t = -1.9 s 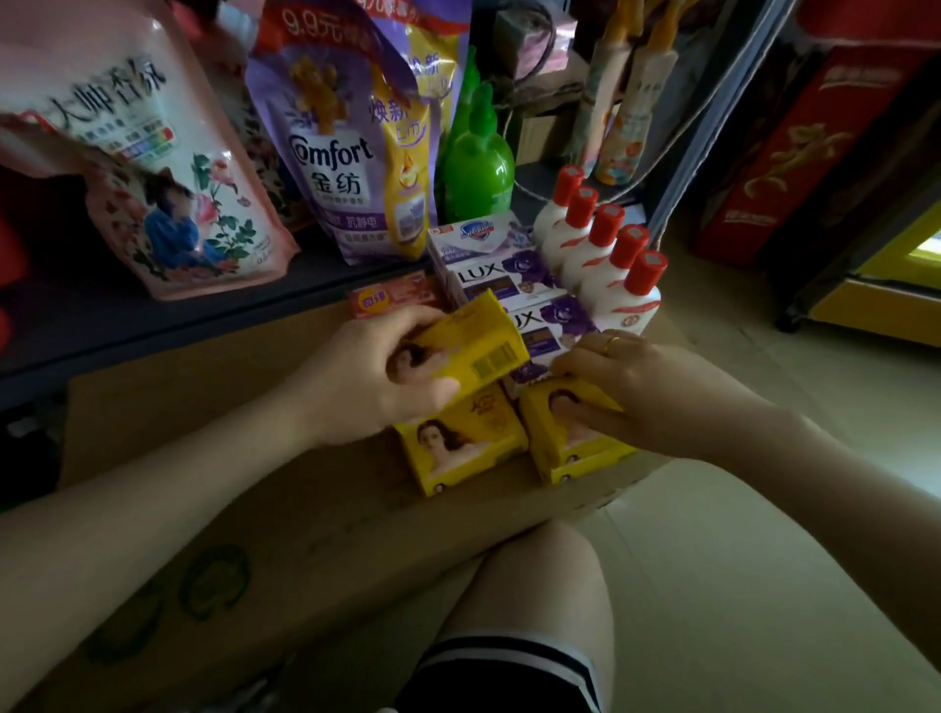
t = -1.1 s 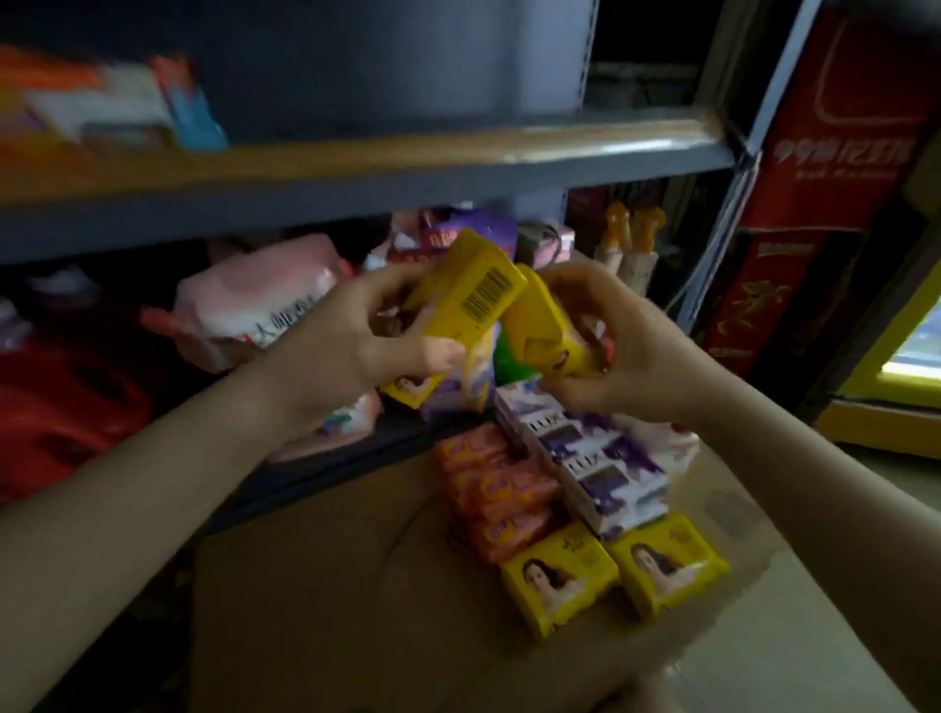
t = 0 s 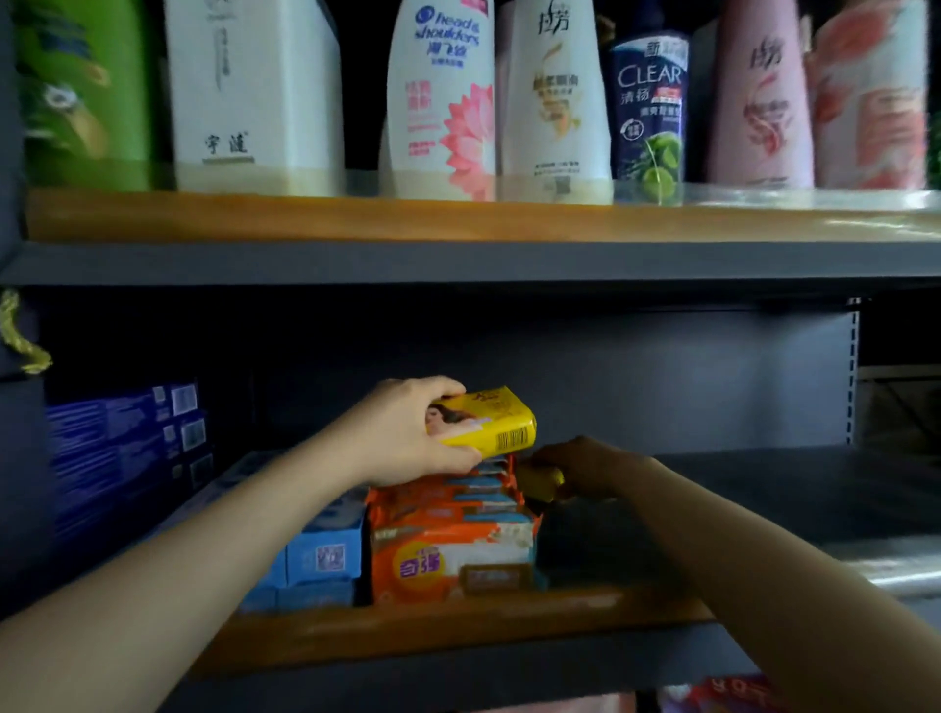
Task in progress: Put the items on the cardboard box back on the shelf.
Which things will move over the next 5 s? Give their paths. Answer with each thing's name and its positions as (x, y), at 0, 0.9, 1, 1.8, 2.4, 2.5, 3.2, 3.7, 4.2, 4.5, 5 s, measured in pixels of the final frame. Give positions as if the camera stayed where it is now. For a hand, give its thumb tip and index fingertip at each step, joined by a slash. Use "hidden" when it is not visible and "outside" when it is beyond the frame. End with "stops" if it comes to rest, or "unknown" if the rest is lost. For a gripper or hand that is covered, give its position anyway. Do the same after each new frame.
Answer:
yellow soap box: (482, 422) (536, 453) (537, 454) (548, 472) (531, 446) stops
yellow soap box: outside outside outside outside outside outside outside outside outside hidden (836, 665)
left hand: (482, 452)/(474, 379) (509, 543)/(515, 474) (508, 539)/(514, 473) (511, 534)/(514, 474) (521, 543)/(520, 477) (515, 545)/(520, 477) (605, 588)/(591, 569) outside unknown
right hand: (551, 492)/(533, 459) (550, 470)/(540, 426) (544, 473)/(541, 428) (568, 513)/(564, 471) (546, 459)/(531, 417) (544, 465)/(524, 418) (673, 538)/(650, 519) outside unknown

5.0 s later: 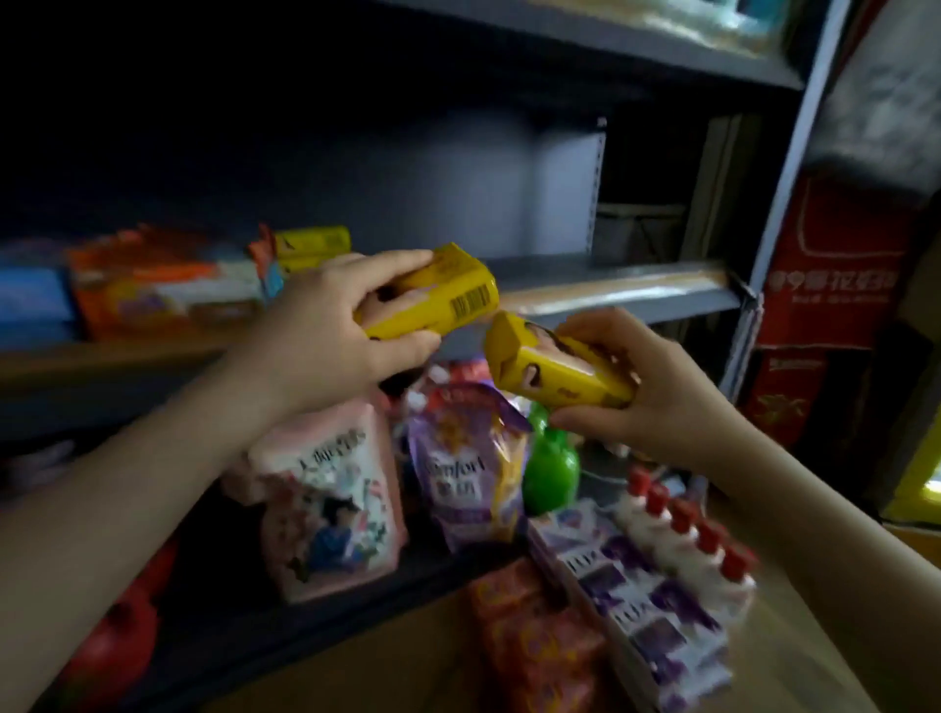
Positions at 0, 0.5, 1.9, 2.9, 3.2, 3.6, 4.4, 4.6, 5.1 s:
yellow soap box: (429, 298) (363, 258) (330, 278) stops
yellow soap box: (559, 368) (443, 242) (314, 256) (324, 249) stops
pink wrapped soap bar: (507, 588) (507, 588) (507, 588) (507, 588) (504, 586) (512, 579) (396, 324) (368, 212) (331, 264)
pink wrapped soap bar: (559, 642) (559, 642) (559, 642) (559, 642) (529, 635) (581, 559) (526, 358) (480, 276) (399, 239)
left hand: (439, 341)/(442, 244) (357, 278)/(366, 239) (258, 288)/(262, 249) (490, 595)/(499, 560) (497, 604)/(496, 558) (518, 602)/(504, 563) (395, 364)/(390, 284) (359, 239)/(365, 162) (320, 274)/(338, 236)
right hand: (545, 427)/(558, 333) (425, 271)/(451, 223) (316, 275)/(305, 216) (572, 622)/(555, 603) (559, 653)/(518, 597) (580, 599)/(570, 522) (511, 399)/(521, 324) (463, 321)/(475, 242) (393, 272)/(387, 206)

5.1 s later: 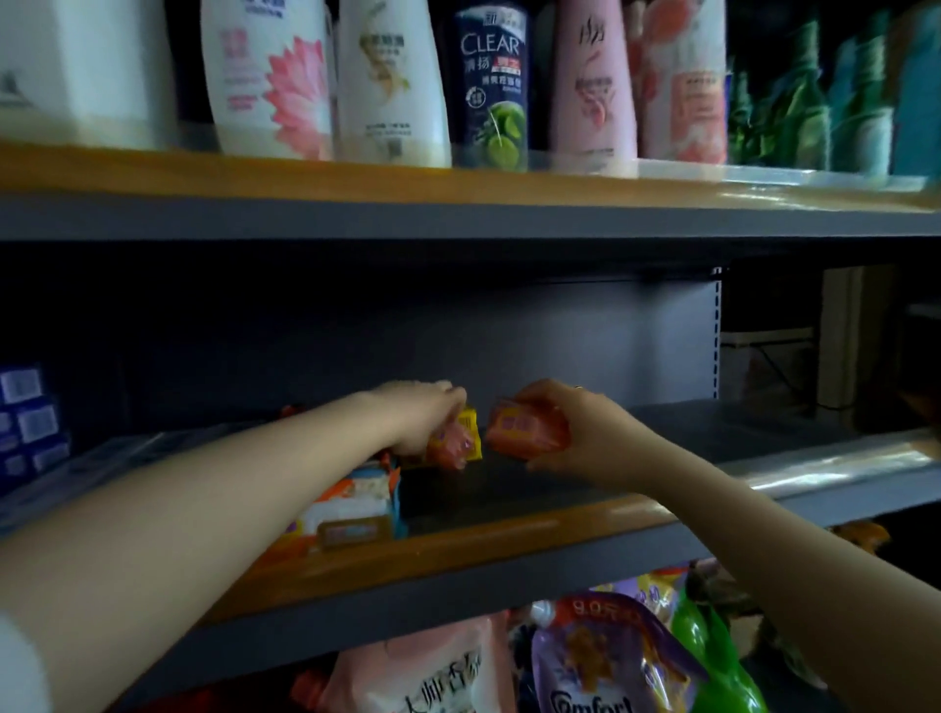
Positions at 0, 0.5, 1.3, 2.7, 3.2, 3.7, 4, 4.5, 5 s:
pink wrapped soap bar: (448, 444) (429, 463) hidden hidden hidden hidden hidden hidden hidden
pink wrapped soap bar: (526, 429) (484, 469) hidden (444, 470) (444, 470) hidden hidden hidden hidden
pink wrapped soap bar: hidden hidden hidden outside (545, 583) (452, 449) (442, 473) (438, 457) (438, 457)
pink wrapped soap bar: hidden hidden hidden outside (717, 640) (559, 421) (510, 451) (460, 491) (471, 483)
left hand: (437, 455)/(455, 412) (415, 448)/(436, 423) (459, 560)/(454, 543) outside (542, 610)/(530, 534) (447, 442)/(443, 425) (454, 472)/(444, 456) (420, 423)/(429, 423) (415, 527)/(427, 514)
right hand: (518, 462)/(510, 389) (480, 473)/(455, 430) (507, 437)/(506, 424) outside (699, 693)/(709, 610) (554, 444)/(556, 390) (513, 468)/(505, 421) (473, 484)/(462, 445) (472, 472)/(466, 437)

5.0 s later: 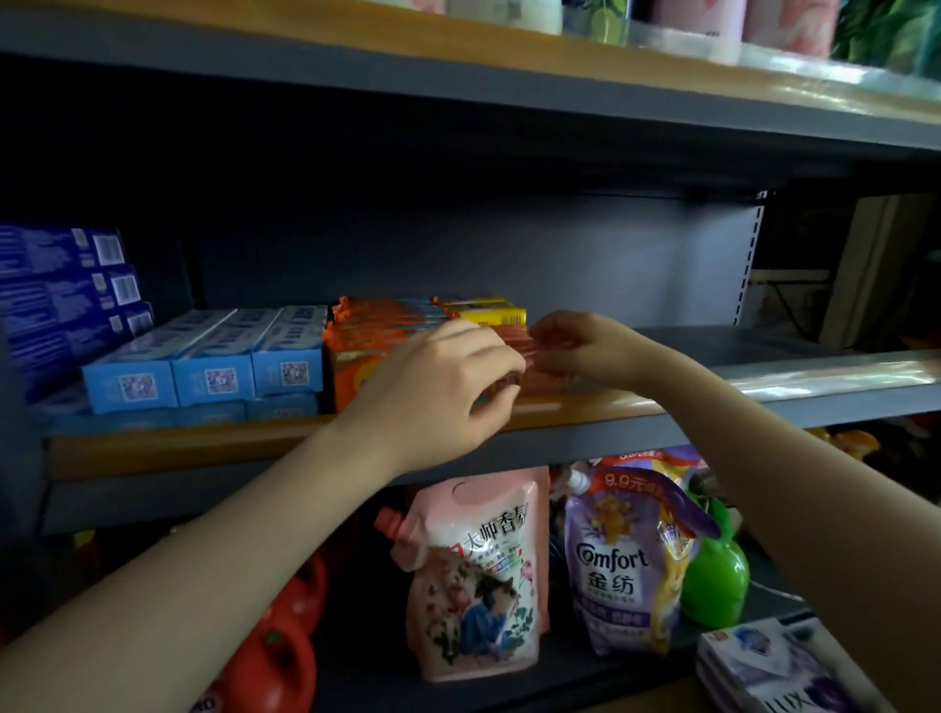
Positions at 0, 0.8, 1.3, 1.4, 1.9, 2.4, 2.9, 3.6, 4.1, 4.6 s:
purple and white LUX soap box: (801, 700) (801, 700) (801, 700) (801, 700) outside outside (823, 536) (630, 353) (624, 371) (613, 375)
purple and white LUX soap box: outside outside outside outside outside outside outside (715, 317) (618, 321) (604, 343)
left hand: (514, 382)/(514, 377) (704, 669)/(713, 653) outside outside outside/(791, 712) outside/(770, 711) (870, 580)/(802, 497) (653, 348)/(611, 324) (631, 349)/(629, 341) (653, 375)/(614, 346)
right hand: (533, 358)/(525, 330) (929, 700)/(903, 676) outside outside outside outside/(893, 638) outside/(903, 393) (703, 323)/(701, 285) (610, 330)/(604, 290) (631, 359)/(609, 352)

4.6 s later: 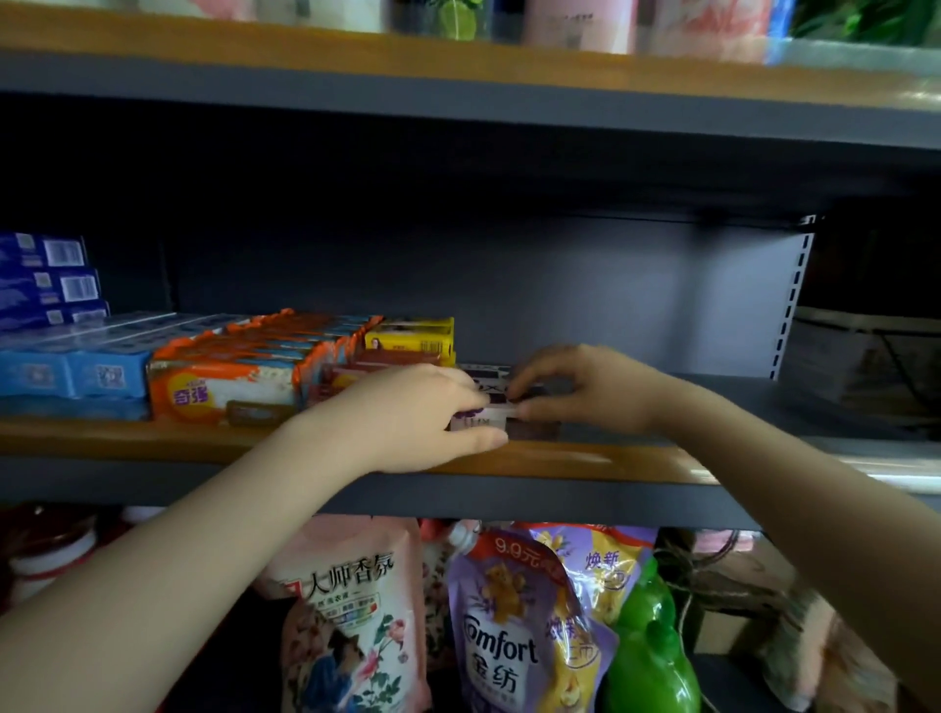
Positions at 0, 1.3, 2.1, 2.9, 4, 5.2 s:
purple and white LUX soap box: (500, 420) (533, 428) (533, 428) (533, 428) (533, 428) hidden
purple and white LUX soap box: outside outside outside (533, 516) (513, 382) hidden
purple and white LUX soap box: outside outside outside (746, 615) (642, 394) (489, 411)
left hand: (511, 426)/(503, 386) outside outside (566, 600)/(524, 508) (520, 417)/(523, 381) (461, 394)/(458, 390)
right hand: (512, 403)/(500, 393) outside outside outside/(755, 557) (629, 411)/(638, 339) (464, 400)/(455, 363)

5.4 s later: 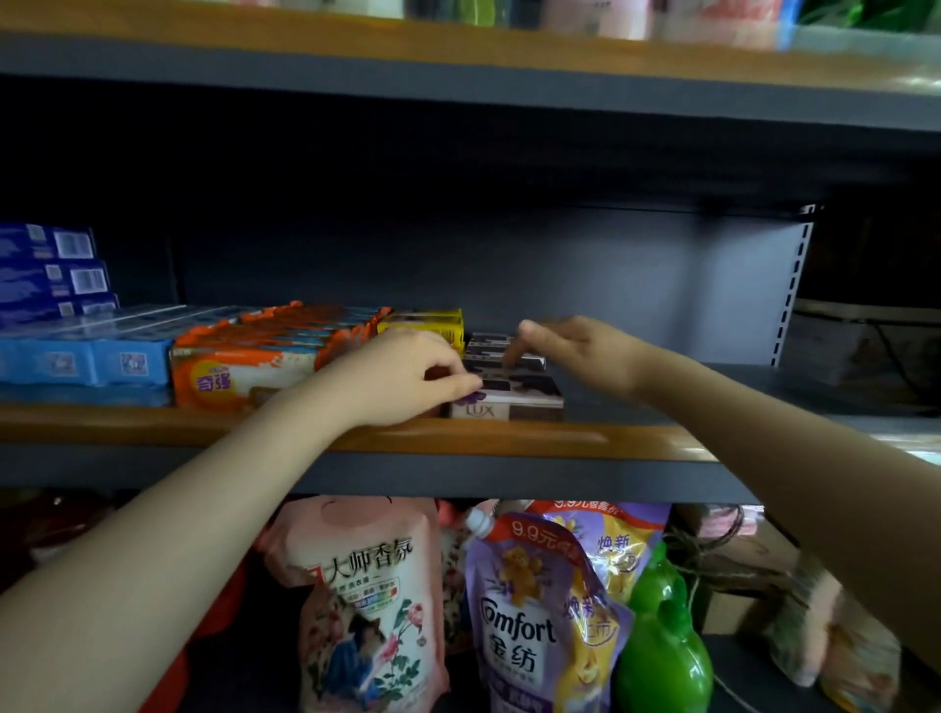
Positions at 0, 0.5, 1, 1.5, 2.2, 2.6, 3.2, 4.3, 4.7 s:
purple and white LUX soap box: (507, 397) (503, 398) (523, 408) stops
lavender Safeguard soap box: outside outside outside outside (549, 711) (632, 434) (629, 386) (609, 369) (609, 369)
pair of lavender Safeguard soap boxes: outside outside outside outside outside (800, 571) (752, 373) (613, 400) (616, 402)
left hand: (485, 376)/(473, 388) (486, 404)/(491, 367) outside/(613, 703) outside outside/(503, 652) (629, 497)/(566, 385) (640, 387)/(610, 382) (579, 414)/(587, 360) (582, 406)/(589, 374)
right hand: (512, 324)/(499, 354) (543, 343)/(539, 366) outside/(689, 706) outside outside (787, 665)/(746, 500) (736, 402)/(726, 328) (634, 375)/(638, 390) (646, 355)/(637, 370)

